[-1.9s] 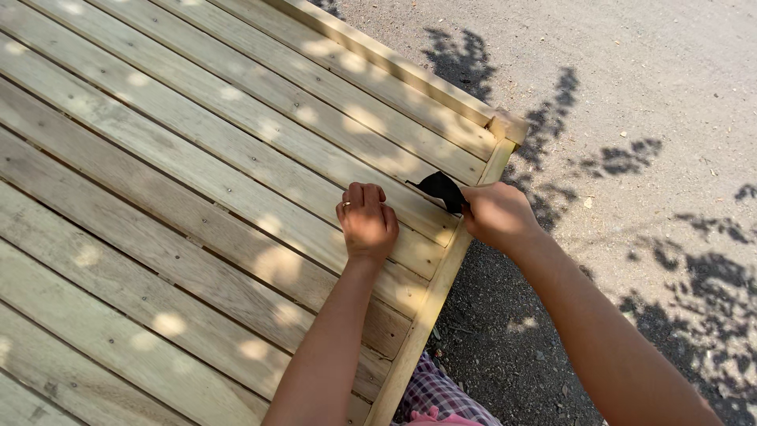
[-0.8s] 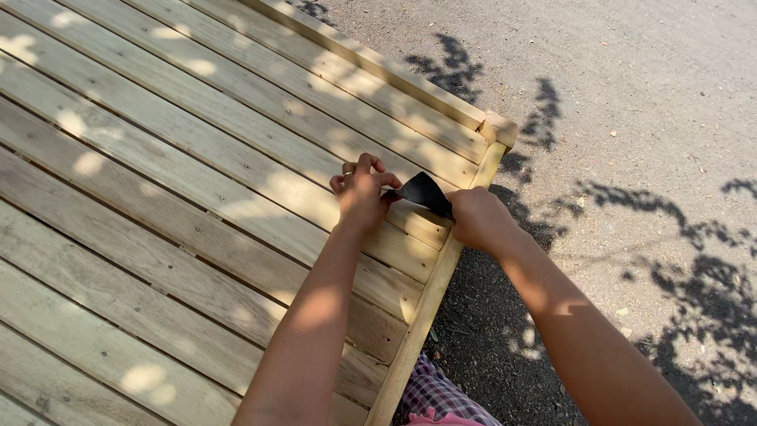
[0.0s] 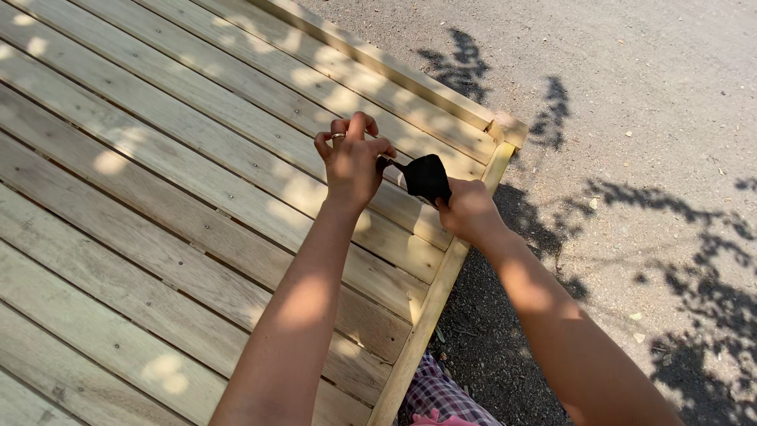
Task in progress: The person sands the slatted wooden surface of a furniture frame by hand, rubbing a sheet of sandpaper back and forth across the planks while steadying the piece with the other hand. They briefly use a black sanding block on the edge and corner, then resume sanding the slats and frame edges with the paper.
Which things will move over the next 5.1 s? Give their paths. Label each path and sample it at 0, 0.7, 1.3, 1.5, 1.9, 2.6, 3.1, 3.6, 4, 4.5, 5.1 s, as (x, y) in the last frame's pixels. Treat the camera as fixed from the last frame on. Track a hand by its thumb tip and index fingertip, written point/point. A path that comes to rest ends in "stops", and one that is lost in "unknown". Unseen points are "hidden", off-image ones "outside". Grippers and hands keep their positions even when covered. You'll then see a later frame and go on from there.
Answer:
black and tan sandpaper sheet: (426, 179) (453, 163) (485, 162) (510, 153) (516, 155) (365, 137) (389, 128) (398, 137) (407, 146) (353, 148) (361, 166)
left hand: (386, 166)/(390, 161) (383, 177)/(381, 152) (402, 194)/(398, 194) (453, 200)/(450, 191) (448, 230)/(455, 199) (361, 210)/(345, 176) (347, 208)/(324, 178) (349, 209)/(325, 179) (350, 206)/(326, 177) (344, 207)/(321, 177) (343, 204)/(317, 175)
right hand: (437, 201)/(440, 193) (456, 192)/(466, 187) (482, 195)/(493, 197) (502, 186)/(516, 192) (508, 180)/(509, 191) (354, 161)/(366, 125) (380, 146)/(387, 118) (406, 167)/(404, 137) (416, 181)/(411, 149) (367, 180)/(358, 148) (376, 198)/(367, 164)

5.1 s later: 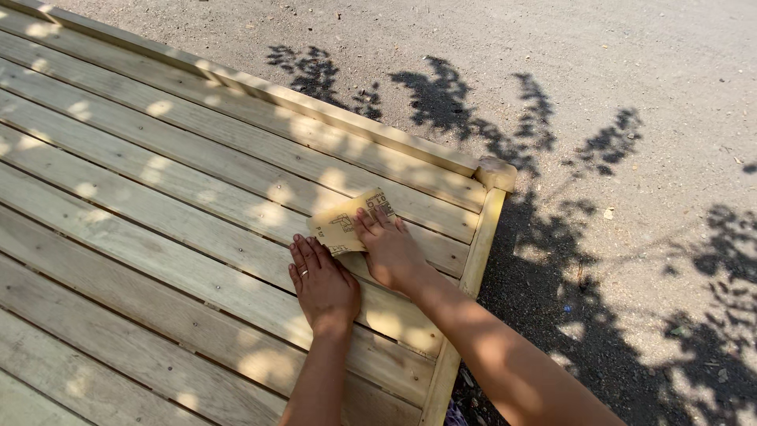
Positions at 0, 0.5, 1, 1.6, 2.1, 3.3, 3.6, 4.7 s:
black and tan sandpaper sheet: (351, 222) (336, 203) (349, 200) (378, 197) (262, 178) (386, 337) (271, 273) (383, 345)
left hand: (338, 264)/(309, 238) (339, 264)/(308, 237) (340, 262)/(310, 234) (339, 265)/(311, 235) (332, 262)/(295, 240) (407, 378)/(409, 337) (303, 296)/(300, 262) (400, 368)/(397, 336)
right hand: (371, 253)/(358, 219) (352, 231)/(341, 204) (365, 230)/(354, 200) (393, 223)/(383, 189) (275, 196)/(253, 167) (441, 245)/(437, 228) (435, 258)/(432, 235) (426, 257)/(430, 229)

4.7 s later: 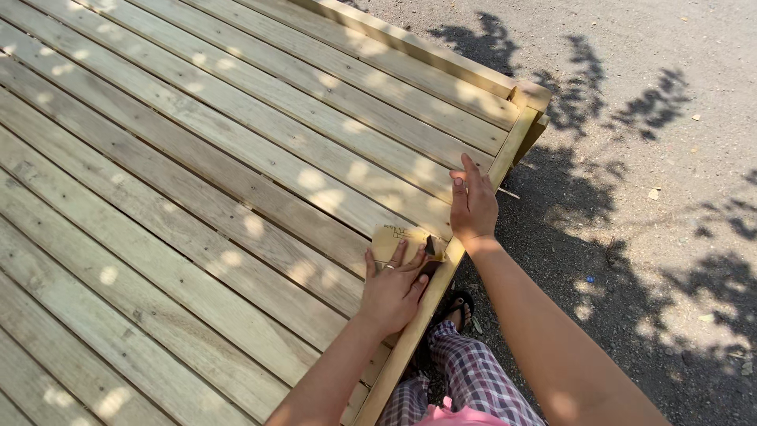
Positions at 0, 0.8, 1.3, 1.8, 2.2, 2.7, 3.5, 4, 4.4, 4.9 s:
black and tan sandpaper sheet: (406, 252) (349, 204) (415, 211) (369, 168) (274, 141) (331, 168) (278, 124) (282, 120) (395, 160) (325, 111)
left hand: (418, 271)/(420, 248) (366, 228)/(371, 202) (430, 242)/(439, 214) (388, 194)/(388, 163) (302, 151)/(299, 135) (351, 181)/(349, 159) (306, 134)/(301, 114) (303, 134)/(301, 113) (408, 179)/(413, 151) (348, 125)/(346, 102)
right hand: (456, 172)/(463, 150) (452, 183)/(458, 160) (454, 190)/(459, 165) (437, 200)/(444, 172) (398, 177)/(403, 147) (400, 181)/(405, 153) (412, 174)/(417, 142) (411, 169)/(422, 139) (410, 168)/(428, 137) (408, 168)/(430, 137)

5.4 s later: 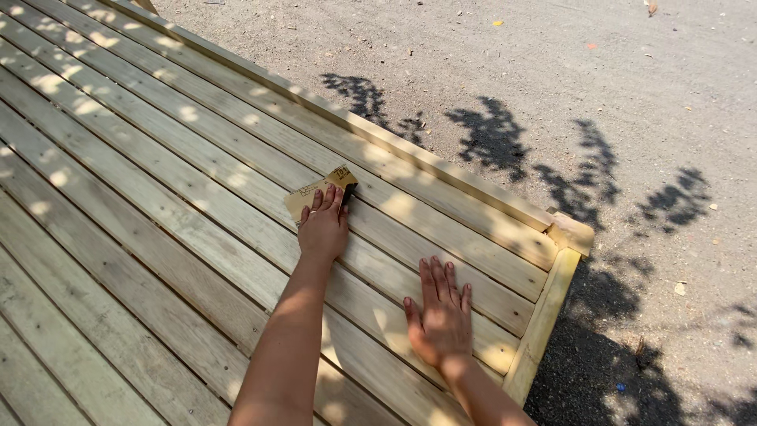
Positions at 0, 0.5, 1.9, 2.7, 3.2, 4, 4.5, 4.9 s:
black and tan sandpaper sheet: (321, 196) (344, 201) (448, 346) (384, 291) (338, 260) (490, 282) (468, 253) (498, 237)
left hand: (348, 207)/(344, 185) (368, 211)/(361, 191) (457, 390)/(464, 348) (406, 311)/(405, 278) (373, 273)/(366, 246) (515, 303)/(514, 279) (490, 277)/(491, 253) (511, 251)/(513, 231)
right hand: (410, 299)/(428, 260) (408, 295)/(424, 257) (508, 294)/(530, 267) (524, 303)/(549, 270) (522, 306)/(543, 278) (521, 318)/(547, 290) (558, 270)/(573, 258) (545, 275)/(565, 267)

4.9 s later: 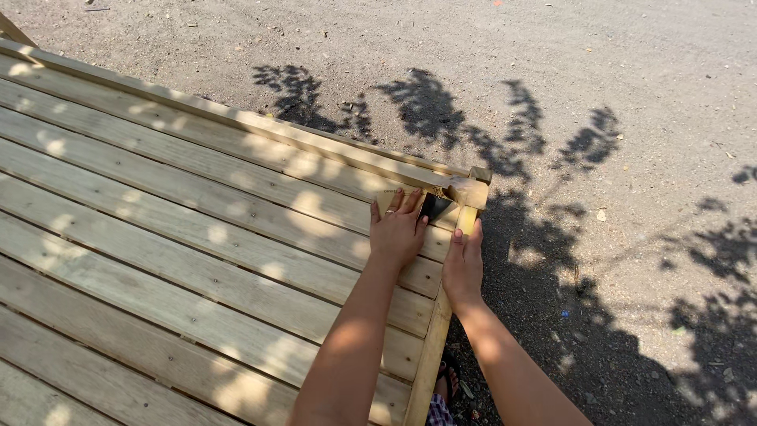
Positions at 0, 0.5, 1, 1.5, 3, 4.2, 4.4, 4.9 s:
black and tan sandpaper sheet: (413, 205) (355, 192) (259, 194) (364, 191) (454, 200) (451, 209) (440, 278) (439, 280)
left hand: (426, 216)/(426, 196) (379, 206)/(378, 183) (292, 201)/(277, 174) (384, 209)/(385, 184) (477, 222)/(482, 199) (471, 233)/(476, 200) (455, 307)/(465, 268) (463, 297)/(470, 262)
right hand: (457, 231)/(477, 219) (456, 227)/(477, 216) (454, 229)/(478, 220) (457, 230)/(480, 219) (436, 249)/(475, 228) (486, 288)/(501, 263) (496, 282)/(507, 258) (531, 349)/(541, 312)

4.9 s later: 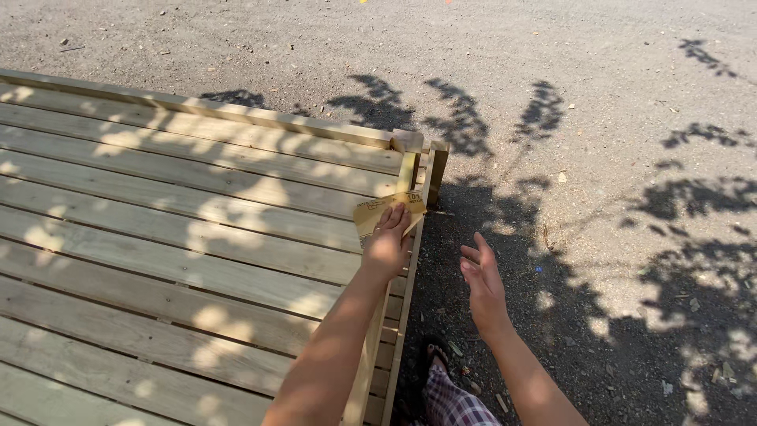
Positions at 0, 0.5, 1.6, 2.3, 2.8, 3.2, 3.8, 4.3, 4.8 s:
black and tan sandpaper sheet: (389, 219) (361, 303) (409, 250) (395, 250) (391, 297) (413, 200) (403, 231) (396, 311) (387, 308)
left hand: (411, 231)/(413, 201) (379, 327)/(385, 285) (406, 246)/(400, 228) (319, 237)/(300, 219) (323, 238)/(299, 217) (323, 244)/(299, 222) (345, 251)/(332, 221) (344, 252)/(326, 222) (342, 254)/(324, 223)
right hand: (469, 262)/(478, 236) (457, 296)/(462, 268) (411, 287)/(397, 237) (400, 225)/(434, 204) (396, 268)/(425, 243) (420, 170)/(431, 180) (412, 202)/(422, 202) (410, 272)/(410, 261) (401, 267)/(419, 258)

